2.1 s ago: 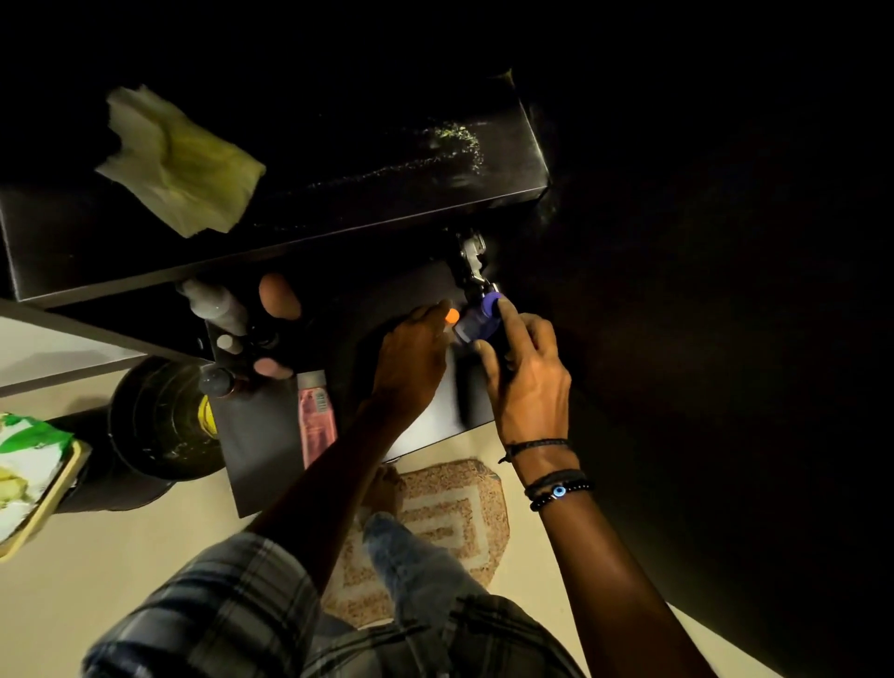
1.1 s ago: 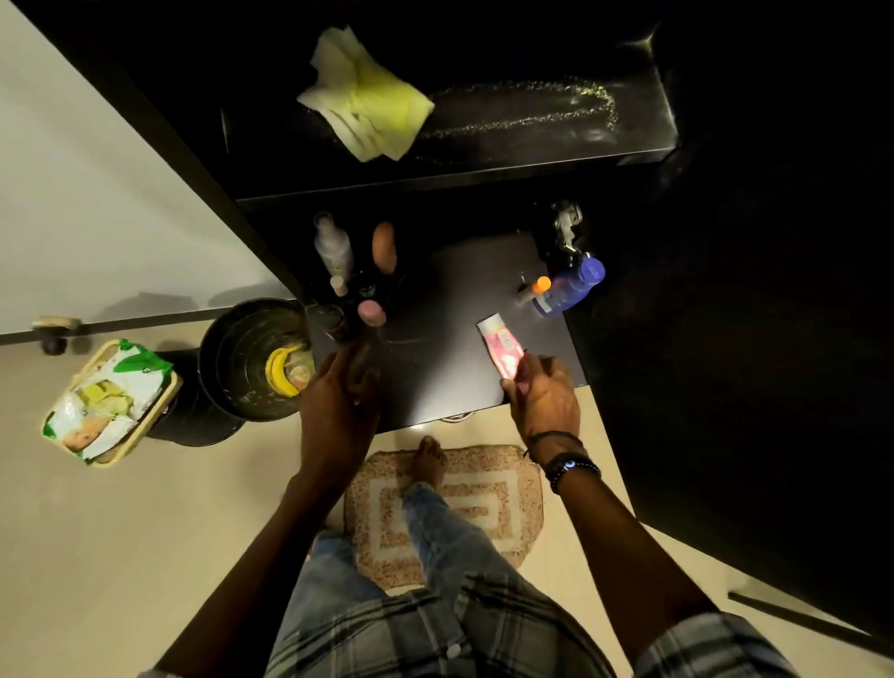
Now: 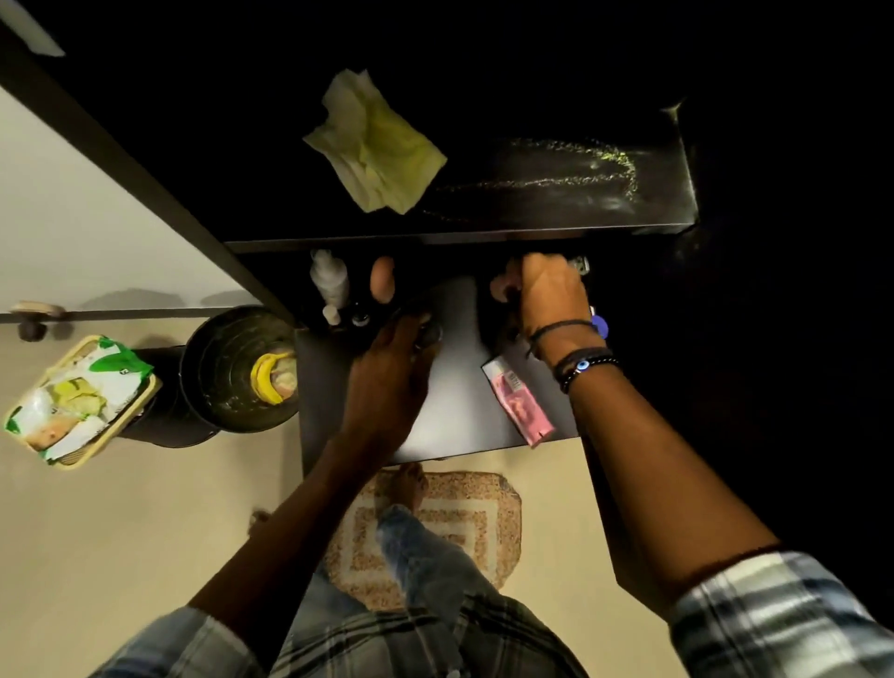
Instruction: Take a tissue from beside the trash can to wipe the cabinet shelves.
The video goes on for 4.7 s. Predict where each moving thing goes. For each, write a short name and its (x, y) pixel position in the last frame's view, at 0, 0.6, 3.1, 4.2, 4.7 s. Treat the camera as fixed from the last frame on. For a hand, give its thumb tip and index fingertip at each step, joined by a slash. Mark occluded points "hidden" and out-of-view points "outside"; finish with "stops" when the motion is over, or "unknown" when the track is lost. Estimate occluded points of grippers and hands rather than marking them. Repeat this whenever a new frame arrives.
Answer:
pink-capped bottle: (503, 285) (531, 300) stops
dark bottle with grey cap: (427, 334) (513, 287) (514, 294) stops
white spray bottle: (330, 277) (330, 277) (491, 260) stops
peach-coloured bottle: (383, 280) (383, 280) (531, 260) stops
tiny black bottle: (360, 316) (360, 316) (360, 316) (466, 307) (498, 319)
left hand: (435, 344)/(426, 316) (512, 299)/(512, 263) (443, 286)/(439, 291) (399, 298)/(396, 299) unknown
right hand: (521, 282)/(524, 276) (545, 284)/(539, 274) (543, 275)/(547, 259) (486, 313)/(466, 302) (523, 327)/(508, 322)

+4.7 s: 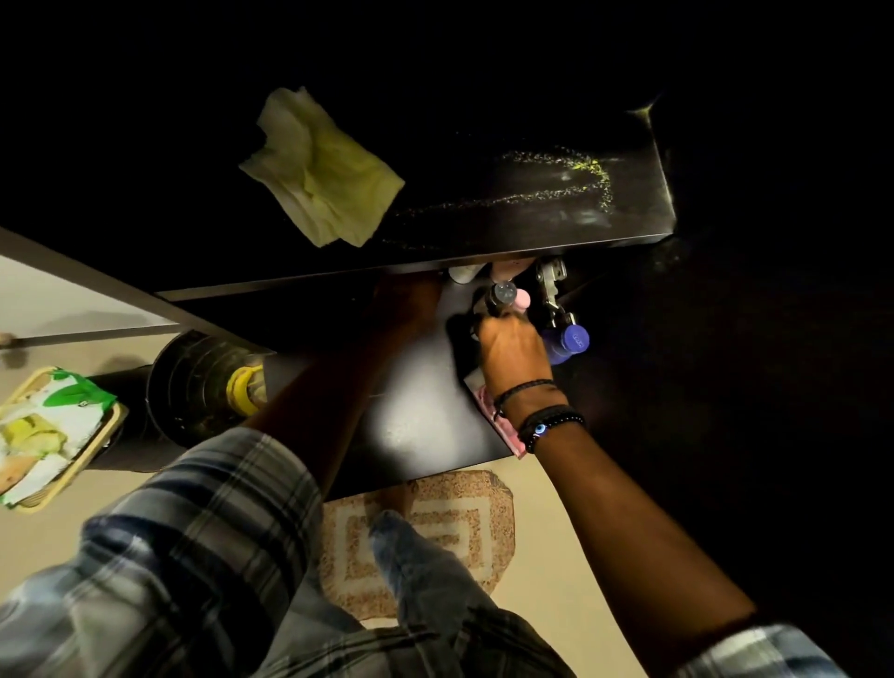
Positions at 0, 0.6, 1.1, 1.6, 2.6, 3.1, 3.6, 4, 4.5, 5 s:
yellowish tissue: (324, 171) (324, 171) (324, 171) (389, 415) (403, 292) (413, 431) (416, 424) (418, 418) (580, 173) (485, 142)
right hand: (504, 337)/(488, 332) (453, 426)/(445, 402) (304, 227)/(328, 170) (372, 436)/(376, 445) (352, 323)/(369, 292) (390, 483)/(391, 434) (275, 423)/(279, 392) (420, 457)/(416, 437) (608, 224)/(605, 193) (463, 192)/(452, 110)

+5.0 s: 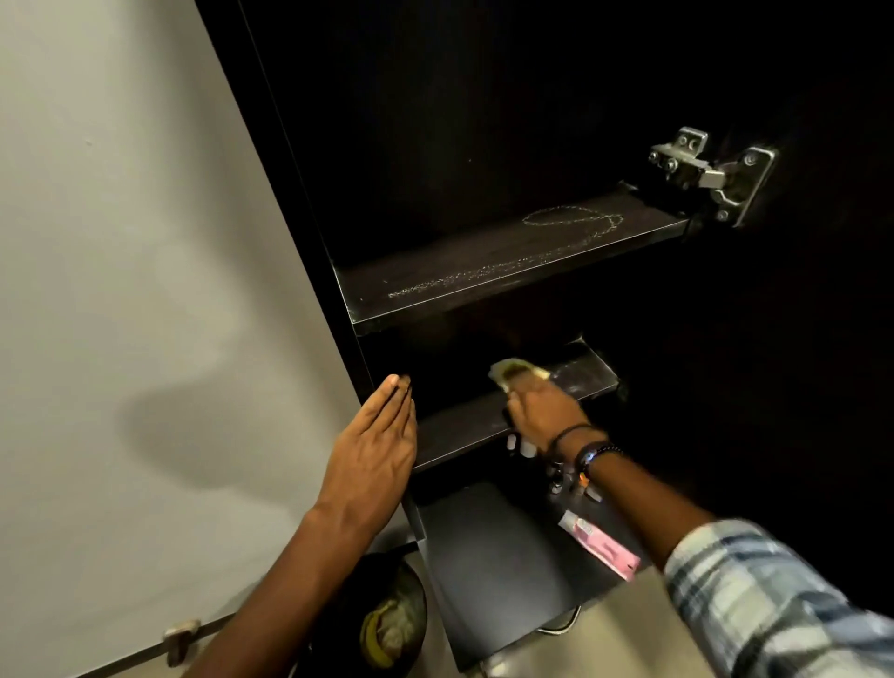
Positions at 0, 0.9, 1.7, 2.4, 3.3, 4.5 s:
yellowish tissue: (514, 373) (568, 362) (564, 349) hidden (550, 216) (611, 183)
left hand: (411, 434)/(420, 380) (412, 440)/(421, 391) (413, 449)/(419, 395) (368, 458)/(391, 388) (361, 343)/(375, 261) (332, 228)/(366, 161)
right hand: (512, 393)/(498, 368) (547, 391)/(556, 368) (557, 374)/(553, 353) (411, 443)/(387, 415) (563, 241)/(558, 244) (619, 191)/(611, 193)

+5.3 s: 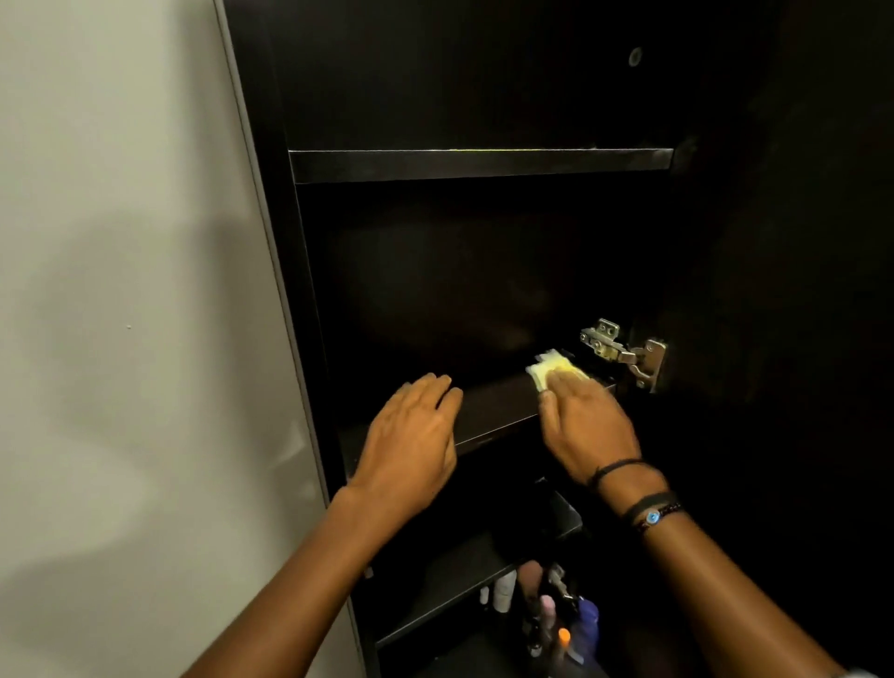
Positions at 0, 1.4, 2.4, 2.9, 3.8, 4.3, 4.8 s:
yellowish tissue: (553, 369) (592, 128) (499, 118) (533, 127) (594, 125) (567, 132) (557, 132)
left hand: (448, 426)/(461, 379) (391, 199)/(400, 150) (312, 141)/(323, 35) (277, 56)/outside (433, 97)/(472, 10) (465, 92)/(478, 63) (458, 64)/(469, 46)
right hand: (549, 392)/(548, 399) (633, 112)/(594, 110) (485, 108)/(489, 150) (571, 131)/(528, 138) (612, 123)/(603, 139) (586, 118)/(570, 124) (577, 127)/(551, 137)

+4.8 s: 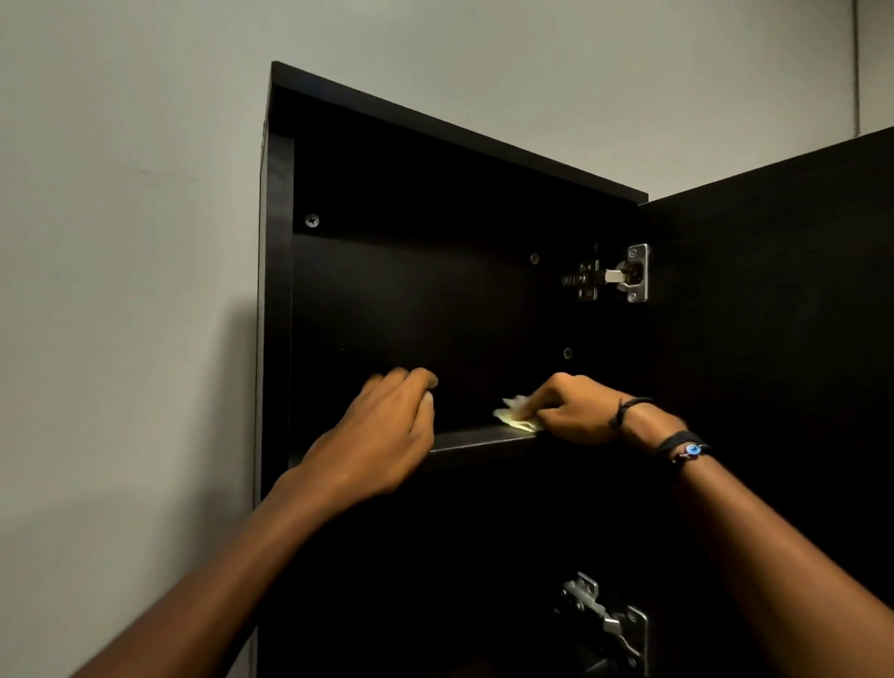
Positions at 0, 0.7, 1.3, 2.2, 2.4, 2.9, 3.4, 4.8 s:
yellowish tissue: (517, 415) (538, 624) (541, 629) outside outside outside outside outside
left hand: (436, 386)/(445, 367) outside/(427, 650) outside outside outside outside outside outside
right hand: (532, 414)/(512, 416) outside outside outside outside outside outside outside

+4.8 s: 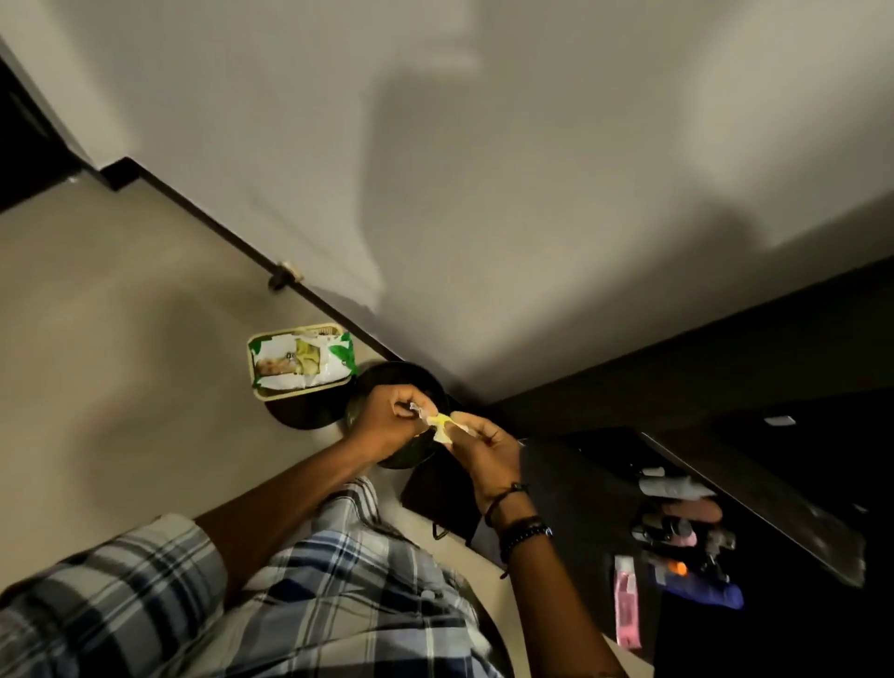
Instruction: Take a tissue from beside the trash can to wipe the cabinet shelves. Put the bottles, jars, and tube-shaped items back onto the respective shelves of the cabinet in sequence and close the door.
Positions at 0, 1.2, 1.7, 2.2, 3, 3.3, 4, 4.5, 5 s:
yellowish tissue: (444, 426) (382, 418) (382, 418) (382, 418) hidden hidden hidden hidden hidden
blue lotion bottle: (700, 589) (700, 589) (700, 589) (700, 589) (692, 587) (692, 590) (890, 601) hidden hidden
white spray bottle: (675, 488) (675, 488) (675, 488) (675, 488) hidden hidden (808, 563) outside hidden
left hand: (422, 430)/(431, 417) (404, 464)/(409, 449) (521, 528)/(535, 509) (618, 578)/(635, 552) (725, 551)/(706, 529) unknown
right hand: (447, 428)/(450, 417) (437, 482)/(458, 458) (547, 601)/(570, 574) (668, 644)/(713, 644) (732, 614)/(732, 580) (739, 628)/(735, 597) outside unknown

